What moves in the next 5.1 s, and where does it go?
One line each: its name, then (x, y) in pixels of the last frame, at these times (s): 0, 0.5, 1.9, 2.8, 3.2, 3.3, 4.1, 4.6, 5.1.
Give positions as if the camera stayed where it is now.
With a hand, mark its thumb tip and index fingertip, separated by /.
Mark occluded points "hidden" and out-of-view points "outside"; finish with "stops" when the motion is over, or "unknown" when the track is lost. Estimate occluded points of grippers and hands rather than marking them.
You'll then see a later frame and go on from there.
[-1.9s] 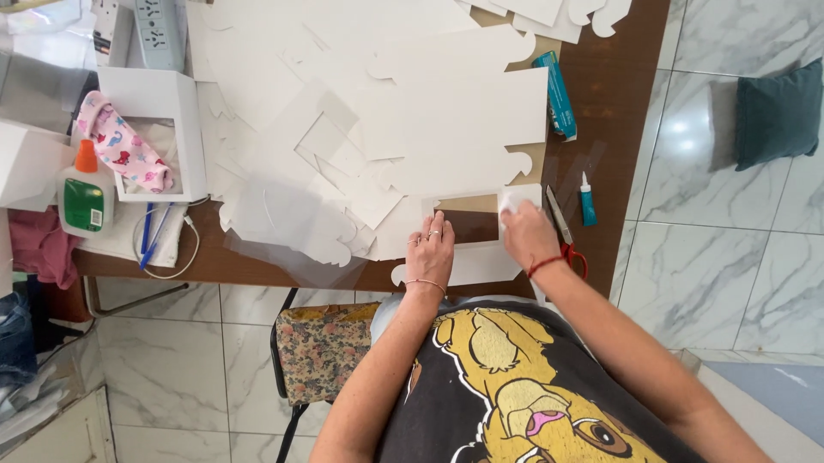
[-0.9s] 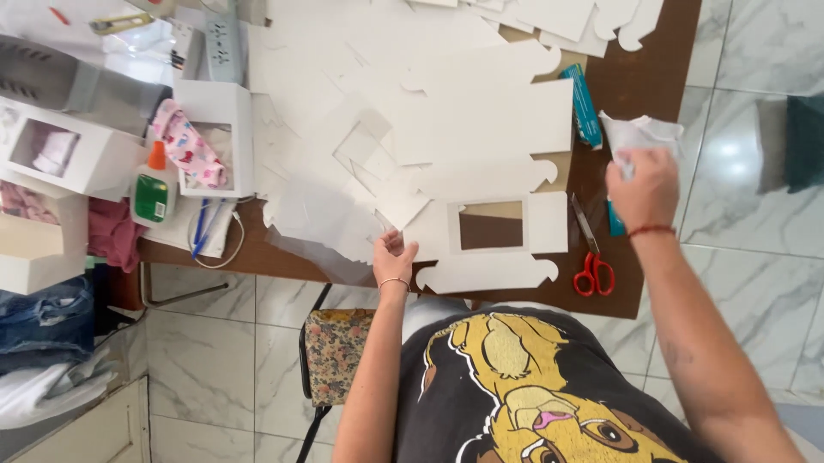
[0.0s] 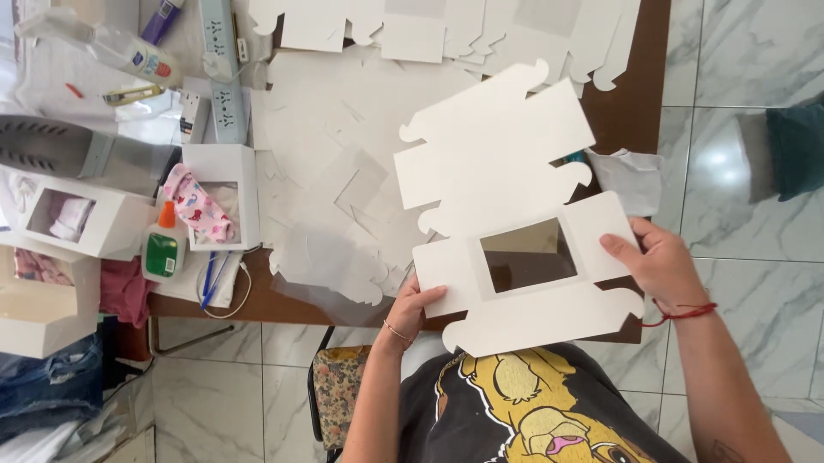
white cardboard box template with window: (511, 212) outside (548, 44) stops
white cardboard box template with window: (371, 148) (371, 148) (371, 148) (396, 147) (480, 160) (478, 198) (481, 208) stops
clear plastic sheet: hidden hidden hidden hidden hidden hidden hidden (365, 285) (389, 264)
left hand: (444, 288)/(445, 272) (419, 122)/(395, 142) (419, 260)/(406, 213) (387, 274)/(341, 239) (366, 259)/(365, 247) (382, 257)/(381, 249) (405, 330)/(355, 282) (363, 318)/(363, 309) (389, 294)/(391, 297)
right hand: (604, 240)/(603, 229) (671, 128)/(666, 114) (453, 211)/(461, 204) (410, 239)/(422, 233) (563, 230)/(567, 222) (568, 240)/(568, 231) (563, 271)/(565, 253) (541, 274)/(540, 256) (513, 265)/(499, 267)

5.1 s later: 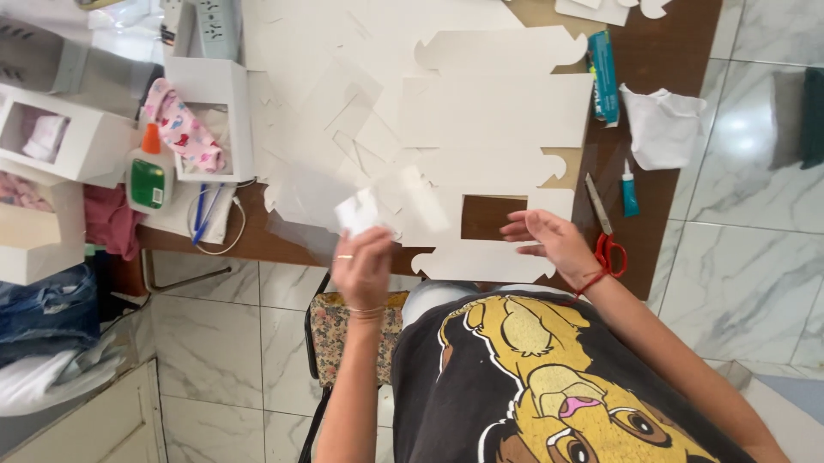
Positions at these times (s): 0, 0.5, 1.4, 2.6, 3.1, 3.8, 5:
clear plastic sheet: (393, 206) (488, 213) (491, 206) (502, 181) (494, 155) (499, 125) (513, 120)
red-handled scissors: (605, 229) (605, 229) (605, 229) (605, 229) (607, 227) (583, 256) (580, 229)
left hand: (392, 238)/(394, 241) (444, 229)/(436, 202) (452, 229)/(449, 216) (477, 226)/(464, 205) (464, 189)/(460, 178) (431, 148)/(421, 138) (472, 159)/(463, 147)
right hand: (527, 212)/(510, 216) (526, 226)/(537, 216) (522, 229)/(531, 225) (527, 223)/(534, 224) (597, 268)/(615, 242) (572, 311)/(554, 276) (547, 260)/(550, 247)

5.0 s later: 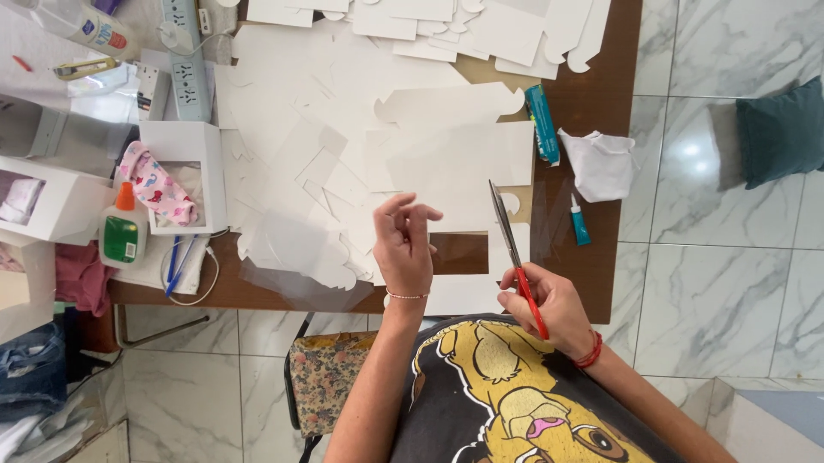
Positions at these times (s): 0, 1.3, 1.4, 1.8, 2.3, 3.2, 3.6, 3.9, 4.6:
clear plastic sheet: (451, 174) (459, 202) (464, 201) (460, 214) (457, 246) (456, 252) stops
red-handled scissors: (518, 266) (564, 229) (577, 224) (559, 213) (507, 227) stops
left hand: (418, 208)/(409, 198) (466, 222)/(462, 214) (457, 220)/(455, 213) (471, 245)/(457, 246) (427, 272)/(415, 269) stops
right hand: (498, 295)/(500, 283) (536, 251)/(539, 254) (546, 242)/(550, 245) (509, 242)/(533, 235) (485, 259)/(504, 251) stops

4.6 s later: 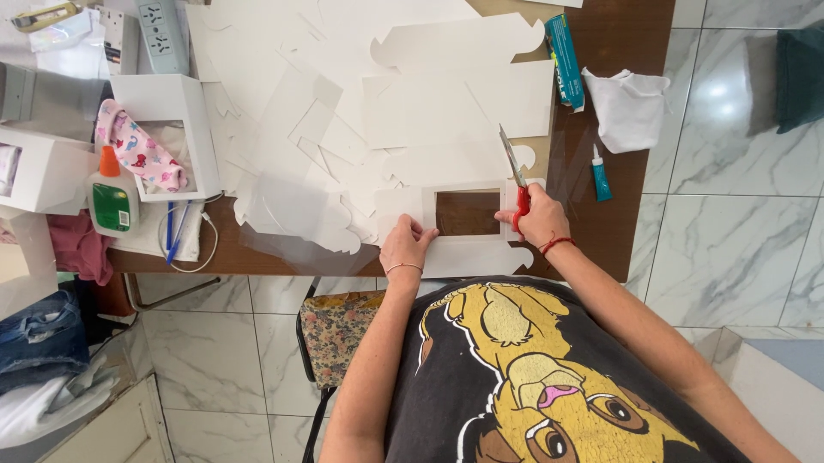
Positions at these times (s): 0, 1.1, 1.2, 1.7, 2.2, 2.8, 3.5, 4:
clear plastic sheet: (466, 212) (370, 199) (366, 199) (379, 204) (376, 206) stops
red-handled scissors: (520, 185) (569, 208) (578, 215) (571, 221) stops
small teal glue tube: (600, 177) (600, 177) (600, 177) (600, 177) (572, 179) (438, 195) (432, 221) (433, 236)
left hand: (438, 231)/(419, 234) (344, 214)/(337, 209) (340, 217)/(332, 209) (357, 224)/(355, 220) (379, 222)/(384, 229) stops
right hand: (495, 219)/(518, 208) (563, 240)/(572, 217) (577, 248)/(587, 224) (602, 202)/(614, 192) (563, 179)/(574, 173) (439, 197)/(442, 192) (429, 225)/(429, 222) (429, 239)/(428, 235)

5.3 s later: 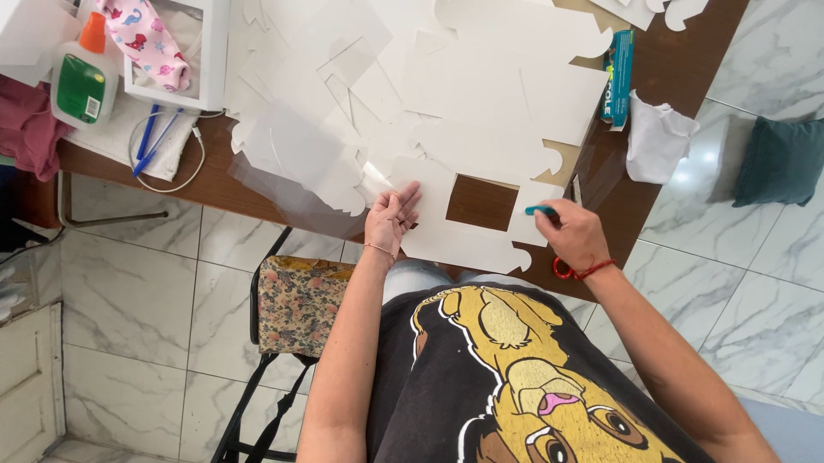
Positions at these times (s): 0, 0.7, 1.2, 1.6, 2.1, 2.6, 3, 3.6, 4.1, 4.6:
clear plastic sheet: (390, 177) (391, 176) (390, 177) (390, 177) (389, 177) (424, 188) (452, 193) (487, 199) stops
small teal glue tube: (541, 211) (528, 232) (485, 169) (491, 168) (542, 180) (634, 200) (623, 204) (632, 203) stops
left hand: (394, 193)/(397, 195) (395, 193)/(398, 195) (396, 194)/(398, 195) (395, 193)/(397, 194) (396, 193)/(398, 194) (398, 197)/(398, 198) (412, 202)/(413, 202) (449, 212)/(449, 211) (450, 211)/(437, 209) (451, 210)/(437, 210)
right hand: (535, 212)/(536, 213) (522, 234)/(524, 232) (481, 170)/(483, 166) (487, 169)/(488, 168) (539, 180)/(539, 181) (635, 204)/(632, 206) (627, 203)/(633, 221) (529, 208)/(532, 207) stops

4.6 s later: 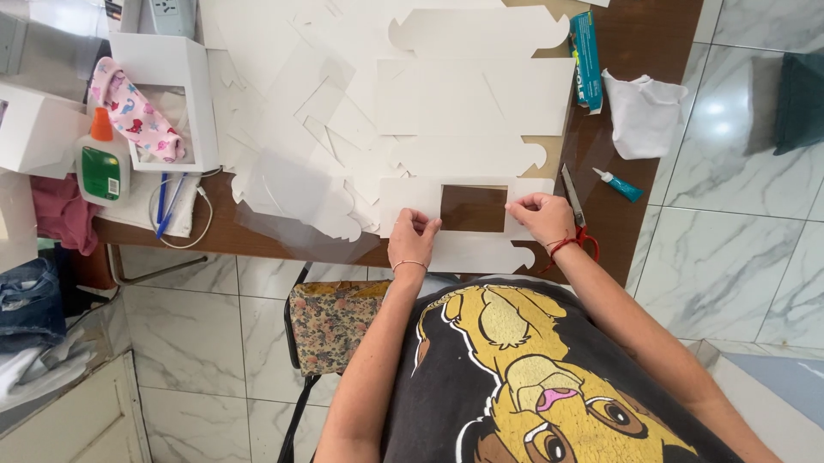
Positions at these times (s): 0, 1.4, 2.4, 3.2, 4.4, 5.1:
left hand: (440, 222)/(427, 224) (440, 223)/(421, 220) (442, 209)/(456, 188) (443, 206)/(458, 186) (454, 219)/(459, 209) (458, 270)/(431, 230)
right hand: (510, 207)/(514, 207) (503, 207)/(515, 208) (510, 204)/(486, 183) (524, 242)/(504, 230) (531, 231)/(503, 225) (453, 197)/(435, 193)

